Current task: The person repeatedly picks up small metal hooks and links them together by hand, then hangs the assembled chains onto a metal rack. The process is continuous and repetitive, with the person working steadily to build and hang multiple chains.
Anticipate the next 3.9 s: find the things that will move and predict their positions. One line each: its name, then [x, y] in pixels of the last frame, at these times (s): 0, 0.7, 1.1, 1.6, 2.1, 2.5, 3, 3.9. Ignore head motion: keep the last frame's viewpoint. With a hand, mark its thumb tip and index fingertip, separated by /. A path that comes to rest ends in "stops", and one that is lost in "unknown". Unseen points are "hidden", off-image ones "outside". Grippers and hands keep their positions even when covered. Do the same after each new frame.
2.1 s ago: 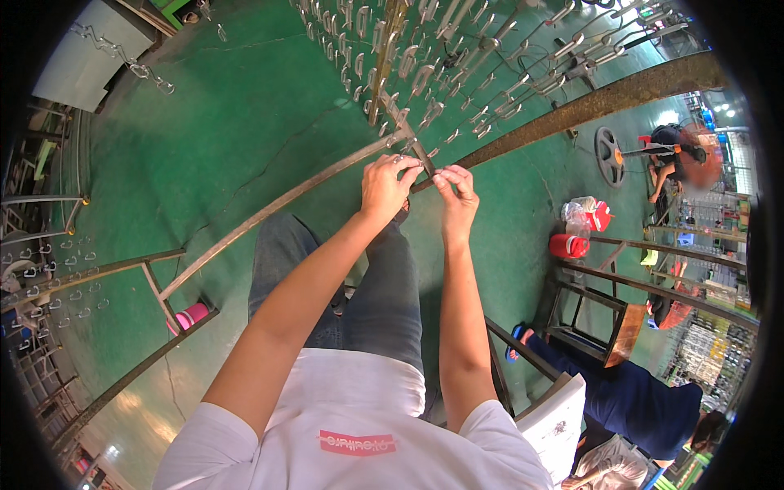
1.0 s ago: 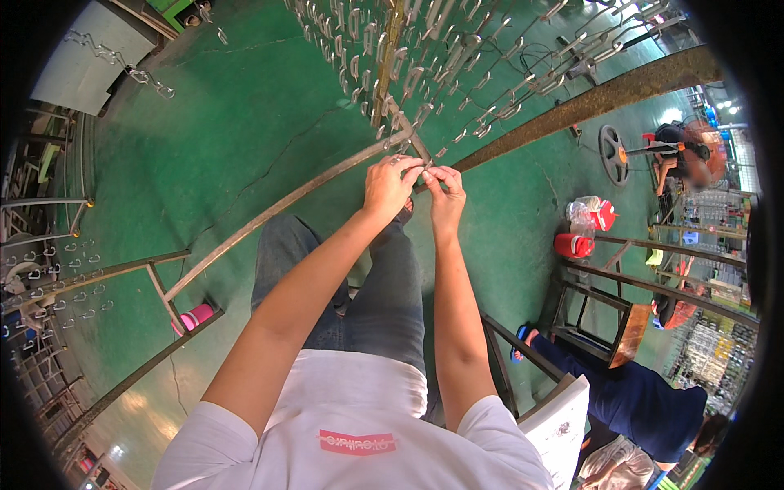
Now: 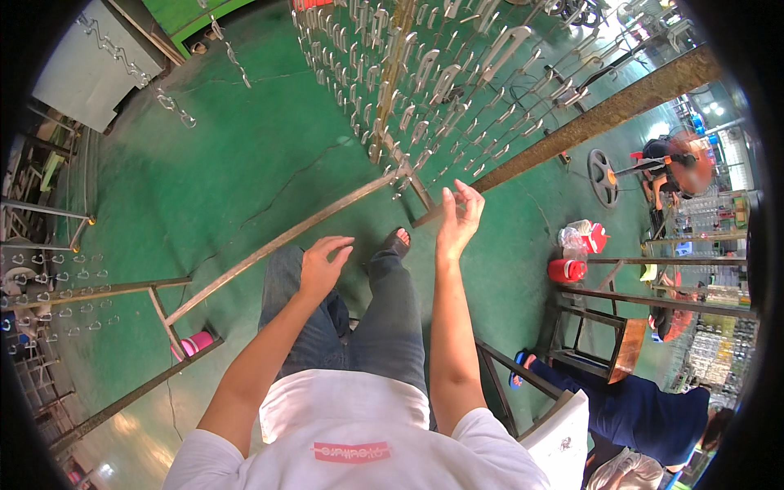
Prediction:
small wire hook: [452, 190] [450, 178] [463, 212] hidden hidden hidden hidden hidden
left hand: [349, 250]/[350, 241] [345, 271]/[347, 260] [350, 276]/[352, 265] [283, 273]/[284, 261] [225, 294]/[224, 285] [230, 278]/[230, 269] [224, 280]/[223, 271] [266, 289]/[271, 270]
right hand: [444, 191]/[455, 182] [444, 183]/[449, 180] [457, 227]/[461, 223] unknown

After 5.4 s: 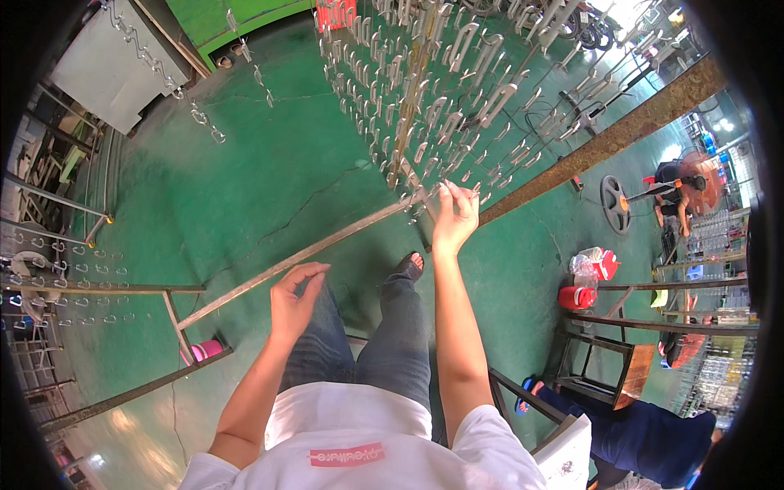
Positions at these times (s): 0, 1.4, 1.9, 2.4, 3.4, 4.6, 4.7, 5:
short chain of metal hooks: hidden [372, 271] [355, 275] [352, 277] [351, 281] [302, 264] stops
left hand: [319, 277]/[323, 268] [367, 273]/[371, 267] [349, 276]/[353, 270] [346, 280]/[349, 272] [341, 279]/[346, 271] [297, 272]/[299, 268] stops
right hand: [441, 188]/[446, 183] [425, 235]/[429, 232] [429, 172]/[442, 165] [435, 174]/[440, 169] [354, 294]/[360, 288] [432, 168]/[444, 166] stops

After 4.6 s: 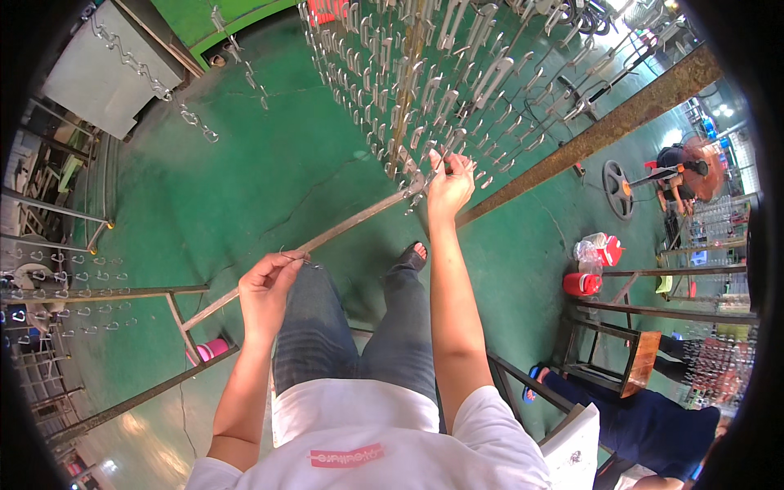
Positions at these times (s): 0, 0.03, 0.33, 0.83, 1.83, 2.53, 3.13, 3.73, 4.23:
short chain of metal hooks: [301, 256] [301, 256] [301, 255] [302, 263] [303, 291] [312, 270] [287, 177] [278, 111] [222, 16]
left hand: [297, 264]/[299, 260] [296, 265]/[298, 260] [294, 263]/[296, 256] [296, 269]/[298, 264] [289, 292]/[291, 285] [291, 275]/[295, 268] [288, 187]/[287, 177] [226, 96]/[220, 82] unknown
right hand: [431, 152]/[443, 149] [432, 151]/[443, 149] [436, 148]/[443, 147] [428, 205]/[433, 202] unknown

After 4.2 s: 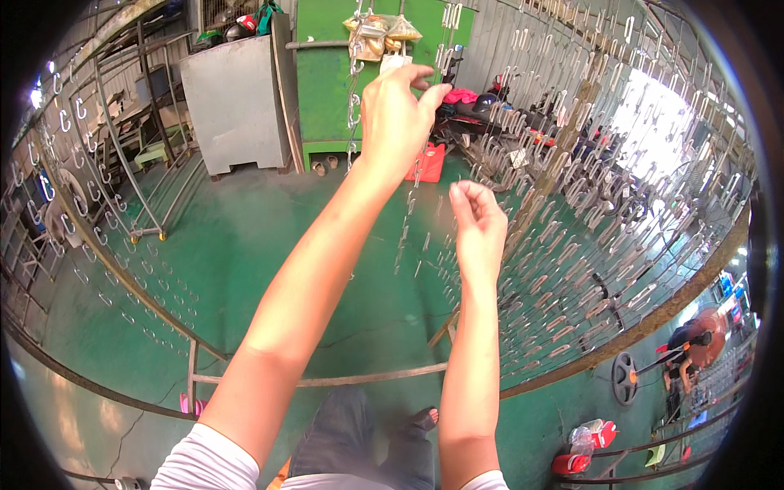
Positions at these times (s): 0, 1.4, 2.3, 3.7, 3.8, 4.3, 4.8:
short chain of metal hooks: [434, 227] [445, 103] hidden hidden hidden hidden hidden
short chain of metal hooks: hidden hidden hidden [477, 366] [467, 385] [434, 423] [426, 417]
left hand: [444, 91]/[425, 75] [459, 64]/[457, 64] [426, 123]/[415, 94] [418, 412]/[421, 406] [422, 420]/[427, 414] [430, 424]/[433, 420] [424, 414]/[426, 412]
right hand: [453, 191]/[453, 191] [453, 84]/[450, 85] [389, 390]/[393, 384] [476, 373]/[480, 371] [467, 389]/[469, 387] [431, 426]/[435, 423] [426, 425]/[427, 421]

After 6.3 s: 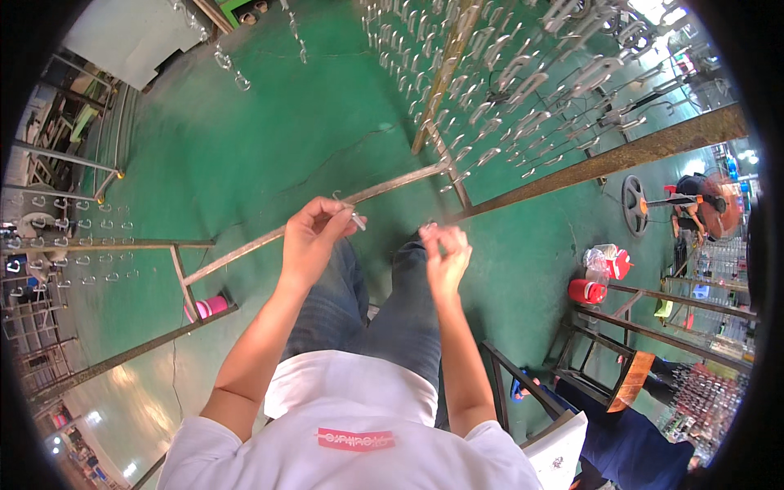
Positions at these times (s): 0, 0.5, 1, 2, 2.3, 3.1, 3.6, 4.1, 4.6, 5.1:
short chain of metal hooks: [355, 218] [362, 232] [359, 229] [315, 211] [307, 206] [312, 213] [319, 226] [326, 239] [328, 241] [316, 221]
left hand: [345, 211]/[347, 212] [350, 225]/[351, 225] [347, 221]/[347, 219] [301, 210]/[300, 211] [296, 209]/[296, 210] [297, 213]/[297, 211] [300, 225]/[301, 224] [303, 240]/[304, 236] [303, 242]/[304, 238] [304, 216]/[302, 213]
right hand: [422, 230]/[426, 228] [372, 251]/[377, 243] [373, 244]/[376, 238] [461, 132]/[472, 128] [452, 109]/[464, 106] [446, 156]/[450, 152] [344, 257]/[347, 249] [342, 255]/[345, 247] [344, 250]/[346, 241] [351, 235]/[357, 219]

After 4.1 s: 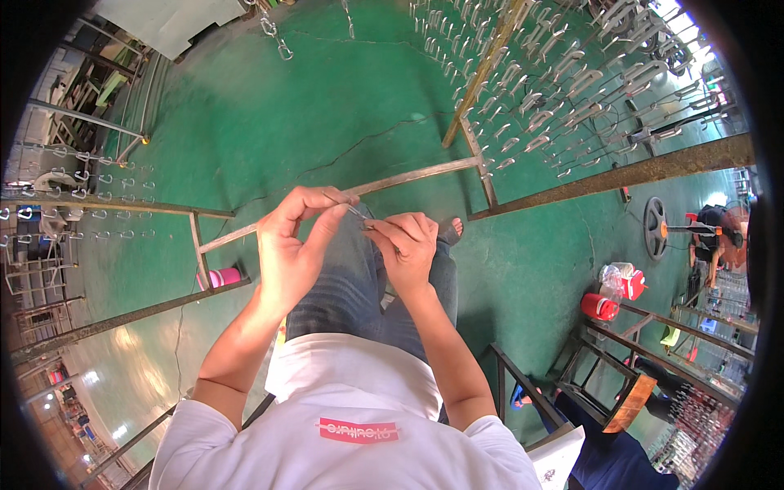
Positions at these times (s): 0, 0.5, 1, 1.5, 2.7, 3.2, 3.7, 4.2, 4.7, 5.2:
short chain of metal hooks: [356, 213] [358, 215] [348, 192] [326, 86] outside outside outside outside outside outside
left hand: [335, 209]/[337, 205] [335, 211]/[336, 207] [338, 186]/[337, 182] [339, 102]/[338, 94] outside outside outside outside outside outside
right hand: [369, 234]/[373, 225] [371, 229]/[375, 219] [381, 213]/[390, 198] [345, 97]/[349, 89] outside outside outside outside outside outside

